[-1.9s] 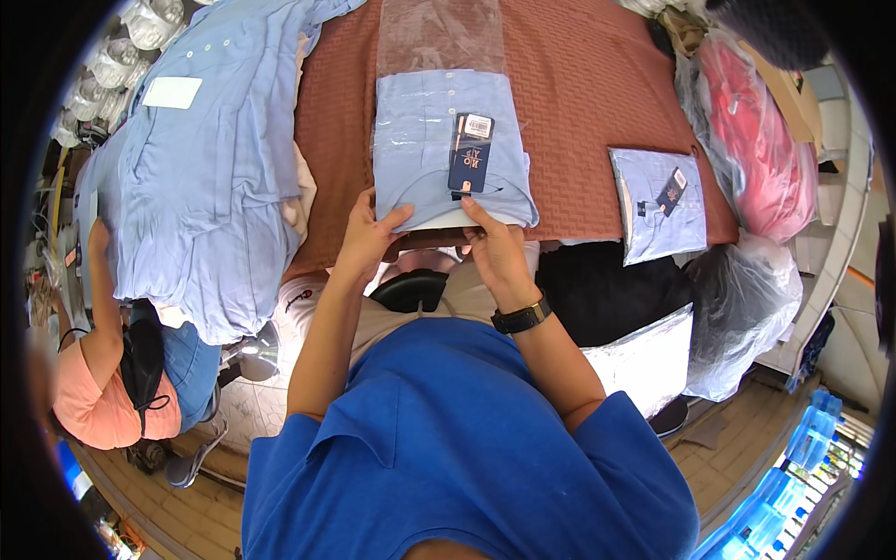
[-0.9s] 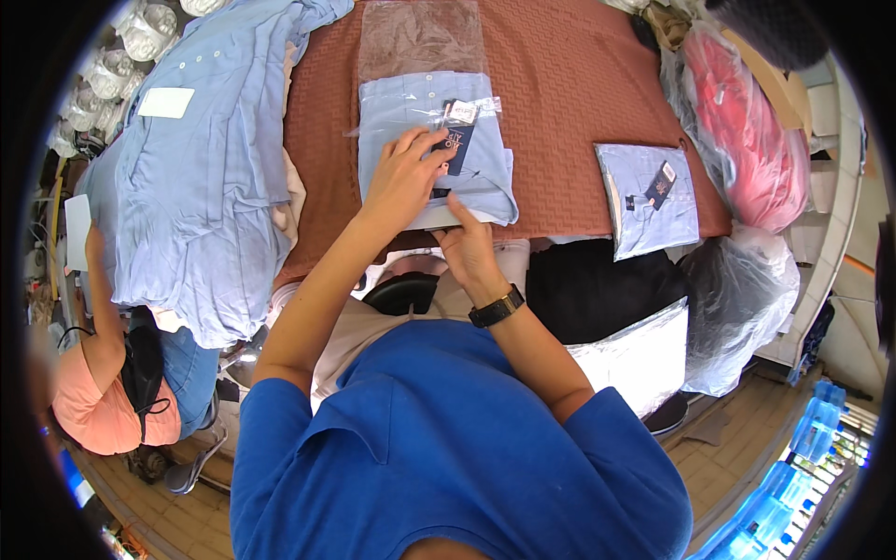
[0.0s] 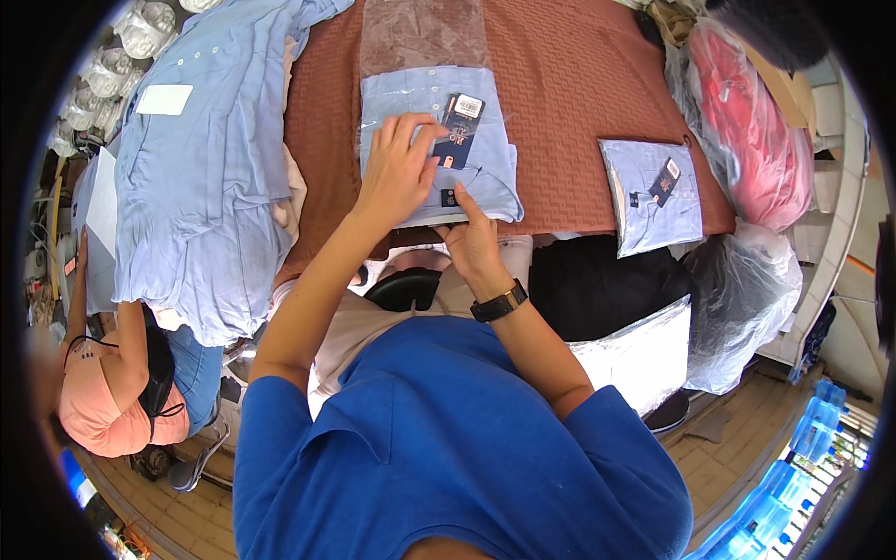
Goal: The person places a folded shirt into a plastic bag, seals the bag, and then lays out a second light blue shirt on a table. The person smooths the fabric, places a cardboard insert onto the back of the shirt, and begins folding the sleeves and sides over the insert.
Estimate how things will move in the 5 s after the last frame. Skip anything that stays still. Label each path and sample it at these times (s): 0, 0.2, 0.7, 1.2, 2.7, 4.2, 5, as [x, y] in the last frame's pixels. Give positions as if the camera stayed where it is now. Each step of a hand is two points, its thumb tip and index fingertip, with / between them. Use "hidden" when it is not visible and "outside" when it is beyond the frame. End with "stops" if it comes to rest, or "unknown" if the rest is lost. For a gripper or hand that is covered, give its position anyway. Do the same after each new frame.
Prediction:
left hand: [435, 152]/[446, 138] [458, 149]/[462, 139] [486, 145]/[502, 124] [354, 172]/[346, 162] [383, 178]/[369, 178] [409, 183]/[411, 169] [404, 183]/[390, 165]
right hand: [461, 187]/[455, 174] [456, 185]/[451, 169] [448, 197]/[450, 184] [507, 155]/[516, 152] [487, 152]/[501, 153] [458, 188]/[447, 181] [425, 158]/[419, 124]

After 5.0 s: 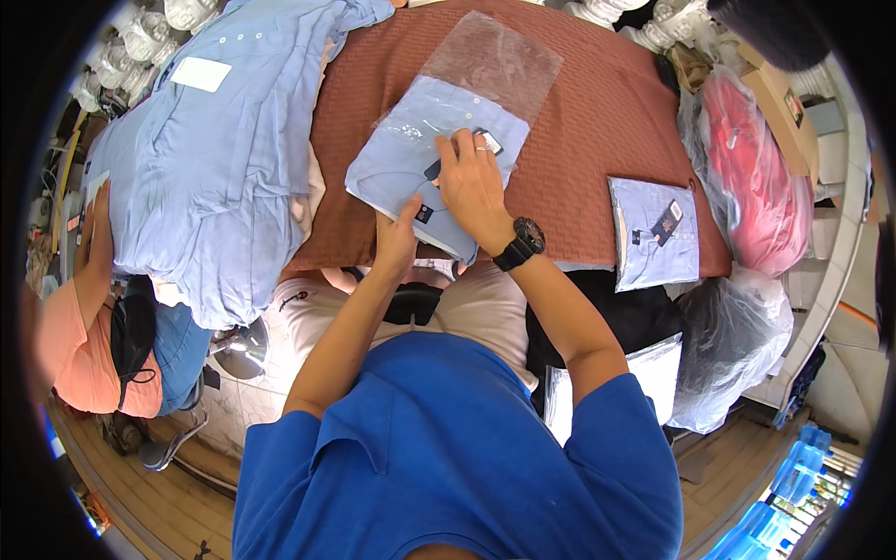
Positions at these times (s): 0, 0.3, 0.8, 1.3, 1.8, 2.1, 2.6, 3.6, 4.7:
folded light blue shirt with tag: [437, 162] [442, 159] [444, 151] [440, 152] [440, 153] [440, 153] [446, 152] [444, 154] [448, 143]
clear plastic bag: [463, 112] [464, 108] [466, 99] [466, 98] [466, 98] [468, 94] [473, 89] [476, 79] [479, 83]
left hand: [418, 197]/[406, 178] [425, 189]/[412, 171] [429, 180]/[414, 160] [429, 178]/[405, 161] [459, 188]/[465, 172] [465, 191]/[467, 172] [395, 158]/[356, 134] [408, 183]/[384, 169] [430, 173]/[413, 150]
right hand: [442, 175]/[441, 141] [452, 163]/[449, 141] [488, 156]/[472, 128] [492, 151]/[482, 138] [478, 156]/[478, 149] [487, 138]/[487, 136] [492, 138]/[481, 133] [503, 138]/[469, 131] [468, 126]/[463, 117]

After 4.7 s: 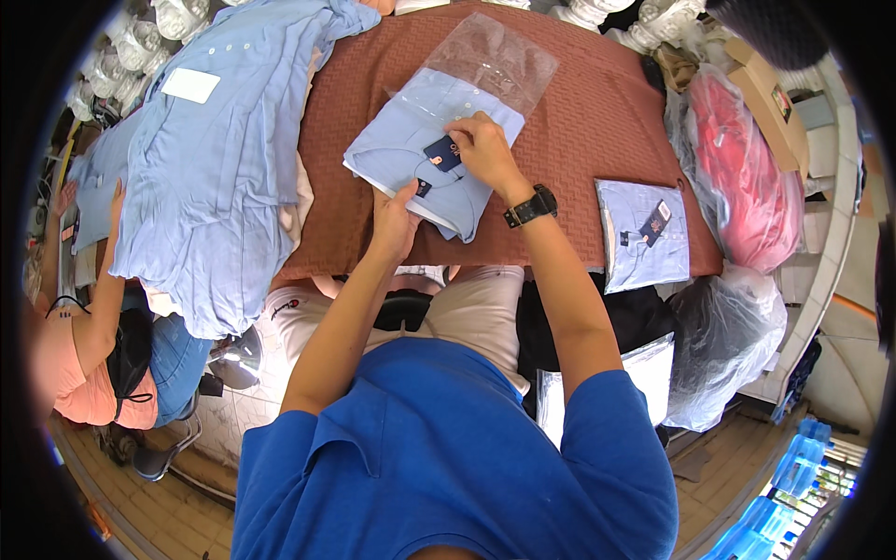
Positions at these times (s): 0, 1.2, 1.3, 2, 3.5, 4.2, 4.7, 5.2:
folded light blue shirt with tag: [435, 150] [467, 94] [468, 95] [481, 86] [408, 115] [464, 167] [477, 171] [441, 135]
clear plastic bag: [466, 90] [477, 84] [478, 85] [484, 82] [404, 101] [477, 185] [482, 184] [435, 161]
left hand: [418, 180]/[402, 158] [456, 131]/[430, 100] [456, 130]/[430, 99] [463, 101]/[471, 111] [389, 38]/[403, 34] [373, 169]/[354, 161] [395, 116]/[381, 111] [449, 235]/[449, 227]
right hand: [455, 133]/[450, 124] [459, 129]/[445, 115] [459, 129]/[446, 115] [458, 137]/[444, 119] outside [545, 248]/[544, 235] [515, 229]/[533, 215] [492, 219]/[506, 190]

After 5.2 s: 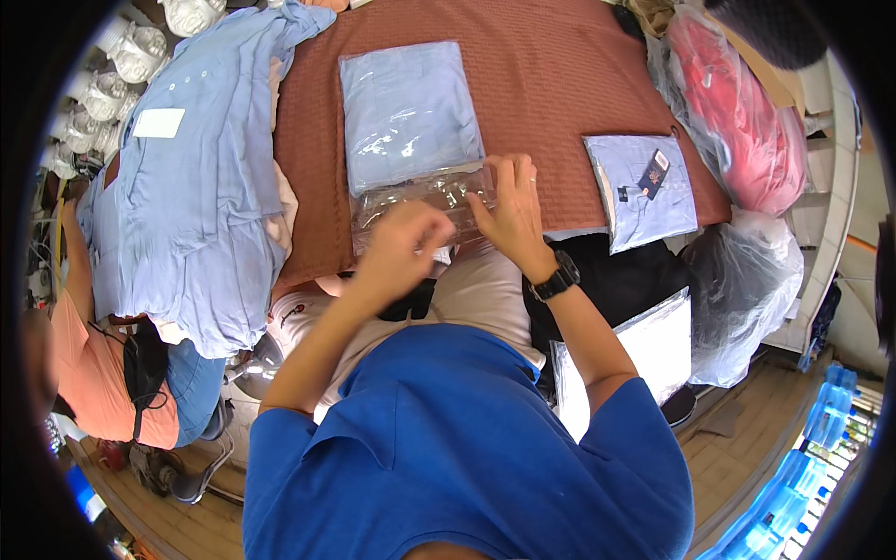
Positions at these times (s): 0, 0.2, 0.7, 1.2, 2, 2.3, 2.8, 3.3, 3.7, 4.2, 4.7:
left hand: [439, 215]/[437, 207] [460, 214]/[466, 184] [467, 170]/[466, 131] [467, 164]/[479, 131] [467, 229]/[477, 197] [432, 119]/[427, 81] [383, 189]/[385, 140] [367, 198]/[371, 180] [364, 186]/[358, 181] [415, 120]/[416, 87] [419, 143]/[423, 104]
right hand: [483, 193]/[492, 161] [482, 168]/[486, 155] [483, 169]/[485, 165] [496, 175]/[494, 157] [495, 192]/[487, 169] [453, 104]/[455, 76] [464, 162]/[466, 114] [479, 191]/[465, 169] [477, 184]/[470, 175] [441, 121]/[442, 89] [436, 144]/[435, 106]

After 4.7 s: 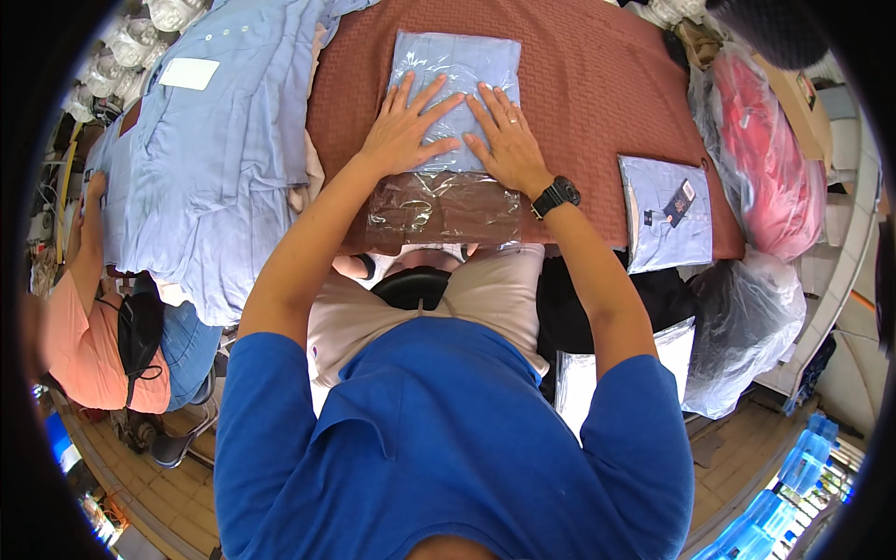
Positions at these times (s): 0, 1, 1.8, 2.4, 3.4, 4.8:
folded light blue shirt with tag: [454, 104] [454, 104] [475, 125] stops
clear plastic bag: [451, 136] [450, 123] [474, 128] stops
left hand: [452, 135]/[461, 96] [377, 192]/[382, 187] [412, 190]/[409, 192] [413, 165]/[408, 174] [476, 131]/[482, 94] [475, 135]/[481, 101]
right hand: [469, 139]/[473, 101] [524, 200]/[524, 191] [550, 192]/[546, 188] [541, 161]/[546, 174] [489, 129]/[492, 96] [489, 131]/[490, 100]

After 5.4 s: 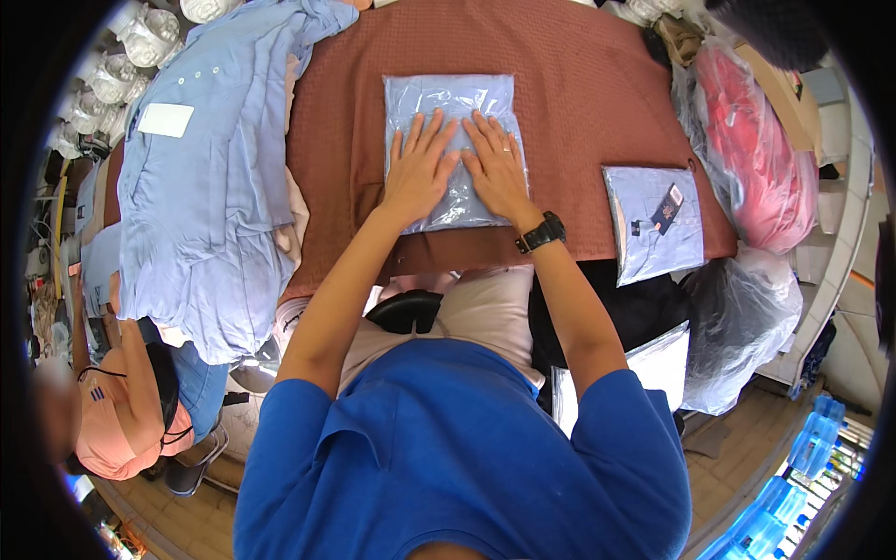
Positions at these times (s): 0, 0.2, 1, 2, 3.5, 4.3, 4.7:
folded light blue shirt with tag: [454, 150] [454, 150] [454, 150] [454, 150] [451, 149] [450, 108] [443, 139]
clear plastic bag: [454, 150] [454, 150] [454, 150] [454, 150] [451, 149] [450, 108] [443, 139]
left hand: [454, 151]/[453, 117] [447, 111]/[444, 80] [455, 114]/[449, 84] [456, 153]/[450, 114] [397, 90]/[376, 84] [342, 127]/[356, 110] [407, 127]/[412, 97]
right hand: [471, 148]/[473, 116] [469, 106]/[474, 75] [463, 109]/[467, 82] [460, 138]/[472, 103] [497, 88]/[518, 86] [542, 156]/[542, 125] [488, 121]/[494, 93]

